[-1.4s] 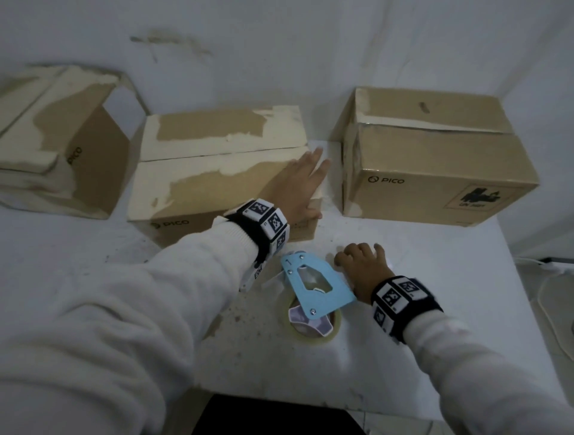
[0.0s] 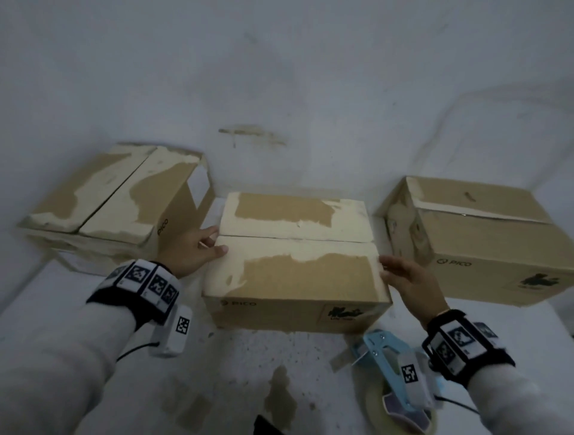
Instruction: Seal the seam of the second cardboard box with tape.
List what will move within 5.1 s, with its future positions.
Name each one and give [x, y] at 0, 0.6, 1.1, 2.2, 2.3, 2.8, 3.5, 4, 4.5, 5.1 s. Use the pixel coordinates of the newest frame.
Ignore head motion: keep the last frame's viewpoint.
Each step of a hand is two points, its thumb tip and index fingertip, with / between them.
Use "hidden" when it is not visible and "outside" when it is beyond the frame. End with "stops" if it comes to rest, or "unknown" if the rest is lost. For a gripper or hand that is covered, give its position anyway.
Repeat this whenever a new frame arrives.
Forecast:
cardboard box with torn top and black stamp: [298, 262] [293, 237] stops
left hand: [226, 248]/[222, 226] [240, 228]/[233, 212] [235, 193]/[232, 194] [231, 207]/[232, 205] [232, 206]/[230, 208] [242, 223]/[231, 208] [247, 217]/[241, 200] [238, 240]/[231, 215] [217, 255]/[218, 258] [208, 258]/[208, 266]
right hand: [383, 274]/[379, 257] [376, 245]/[369, 225] [366, 209]/[360, 200] [361, 214]/[357, 208] [360, 213]/[355, 211] [364, 230]/[358, 226] [364, 224]/[362, 223] [367, 255]/[366, 242] [368, 274]/[376, 271] [382, 283]/[391, 291]

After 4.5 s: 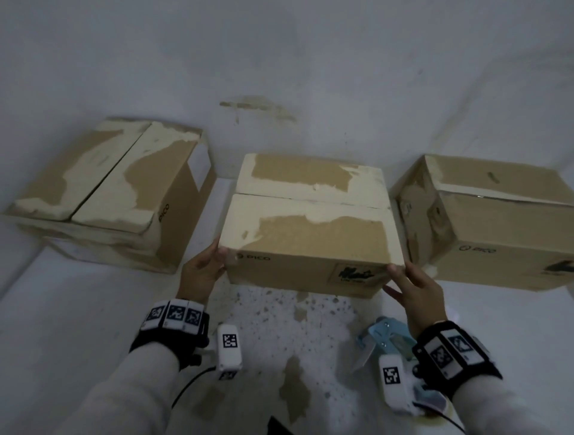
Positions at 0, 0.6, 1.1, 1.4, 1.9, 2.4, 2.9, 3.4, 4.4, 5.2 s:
cardboard box with torn top and black stamp: [309, 224] [309, 224] [309, 224] [309, 224] [309, 224] [309, 224] [309, 224] [309, 224] [326, 218] [364, 201]
left hand: [225, 245]/[224, 246] [214, 247]/[215, 256] [214, 244]/[217, 246] [227, 236]/[221, 245] [225, 237]/[217, 230] [222, 239]/[226, 228] [246, 214]/[229, 198] [317, 229]/[299, 196] [301, 265]/[288, 194] [344, 237]/[329, 181]
right hand: [389, 264]/[393, 259] [401, 272]/[412, 280] [401, 270]/[405, 270] [406, 268]/[394, 267] [405, 264]/[402, 259] [402, 263]/[400, 256] [386, 238]/[386, 225] [298, 230]/[302, 200] [352, 270]/[363, 213] [386, 242]/[396, 195]

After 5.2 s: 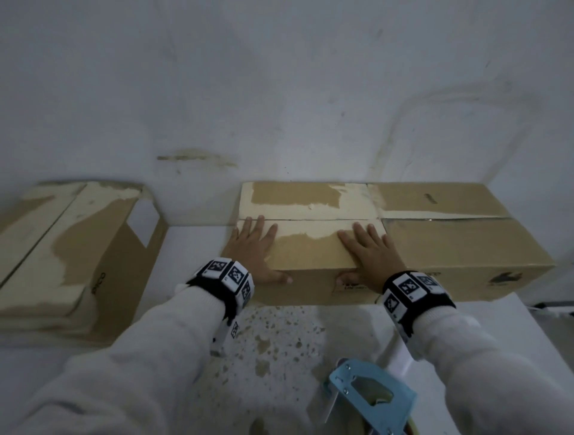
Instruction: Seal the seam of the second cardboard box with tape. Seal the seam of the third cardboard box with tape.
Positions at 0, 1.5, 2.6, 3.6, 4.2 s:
blue tape dispenser with tape roll: [375, 399] hidden [377, 416] [326, 350] [116, 262]
cardboard box with torn top and white labels: [72, 258] [85, 266] [137, 324] [145, 313] [182, 339]
left hand: [293, 281]/[275, 223] [78, 335]/[84, 282] [227, 373]/[208, 329] [207, 339]/[201, 320] [69, 260]/[112, 279]
right hand: [336, 279]/[340, 229] [121, 315]/[105, 287] [392, 389]/[371, 361] [353, 377]/[343, 360] [160, 305]/[171, 307]

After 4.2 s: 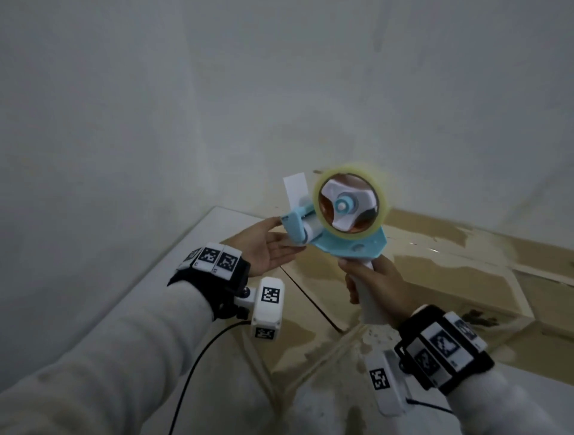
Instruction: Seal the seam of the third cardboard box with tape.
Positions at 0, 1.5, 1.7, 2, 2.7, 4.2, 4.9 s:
blue tape dispenser with tape roll: [344, 220] [271, 218] [271, 218] [268, 218] [271, 230] [308, 272] [312, 273]
cardboard box with torn top and white labels: [300, 309] [300, 309] [300, 309] [300, 309] [300, 309] [247, 251] [247, 251]
left hand: [287, 218]/[300, 240] [244, 235]/[239, 235] [244, 231]/[244, 222] [240, 239]/[256, 234] [244, 233]/[249, 227] [279, 299]/[244, 253] [278, 297]/[286, 268]
right hand: [340, 262]/[345, 267] [272, 246]/[272, 243] [271, 248]/[270, 243] [271, 246]/[269, 239] [284, 267]/[279, 263] [309, 315]/[312, 317] [311, 318]/[320, 318]

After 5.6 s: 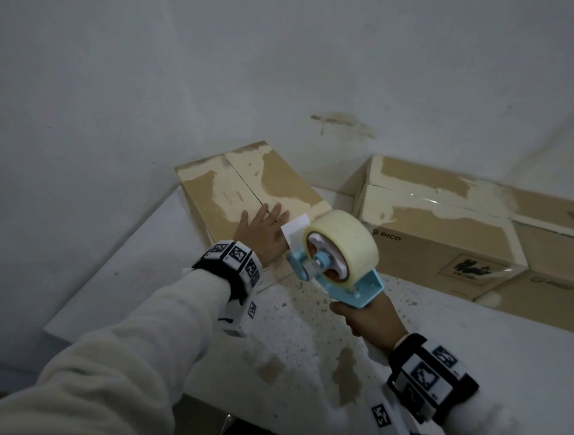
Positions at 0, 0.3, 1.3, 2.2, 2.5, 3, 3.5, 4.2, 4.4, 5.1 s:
blue tape dispenser with tape roll: [337, 263] [343, 267] [329, 263] [342, 218] [303, 207] [265, 202] [253, 216] [244, 233] [241, 232] [248, 232]
cardboard box with torn top and white labels: [251, 206] [251, 203] [257, 203] [256, 228] [236, 231] [232, 222] stops
left hand: [295, 238]/[287, 212] [296, 243]/[287, 210] [281, 234]/[279, 205] [245, 277]/[259, 230] [236, 252]/[243, 219] [207, 187]/[230, 210] [206, 221]/[214, 221] [152, 211]/[147, 217] [155, 212]/[149, 220] [156, 225]/[154, 230]
right hand: [332, 308]/[340, 305] [340, 311]/[347, 303] [327, 303]/[334, 298] [339, 265]/[349, 267] [304, 255]/[313, 257] [269, 250]/[275, 250] [256, 260]/[261, 254] [250, 270]/[253, 271] stops

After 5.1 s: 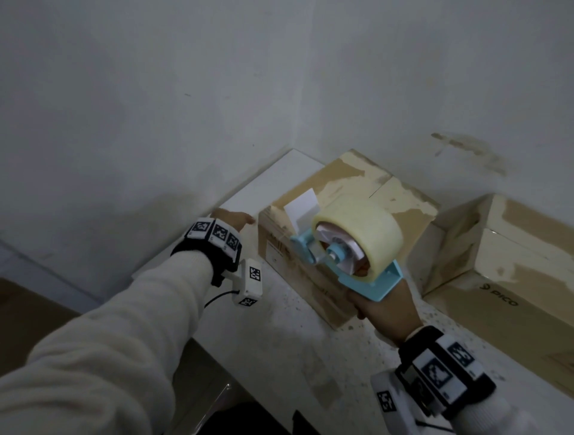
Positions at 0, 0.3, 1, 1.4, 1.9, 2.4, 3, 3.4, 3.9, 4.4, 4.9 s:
blue tape dispenser with tape roll: [352, 249] [346, 250] [441, 330] [434, 336] [427, 337] [415, 329] [423, 336] [462, 299] [488, 247] [499, 232] [480, 213]
cardboard box with torn top and white labels: [345, 233] [345, 233] [362, 246] [361, 243] [359, 239] [357, 236] [354, 236] [334, 244] [325, 245] [322, 258] [322, 258]
left hand: [252, 212]/[249, 216] [290, 231]/[284, 195] [322, 253]/[287, 195] [364, 294]/[363, 248] [362, 294]/[359, 247] [359, 291]/[357, 246] [364, 299]/[349, 255] [310, 299]/[334, 248] [403, 219]/[374, 237] [444, 179]/[436, 213] [424, 166]/[419, 202]
right hand: [348, 290]/[352, 291] [345, 289]/[351, 292] [436, 382]/[446, 377] [433, 384]/[444, 378] [435, 390]/[443, 388] [421, 379]/[432, 381] [415, 383]/[439, 399] [443, 352]/[461, 359] [450, 295]/[468, 306] [448, 269]/[462, 284] [437, 238]/[440, 242]

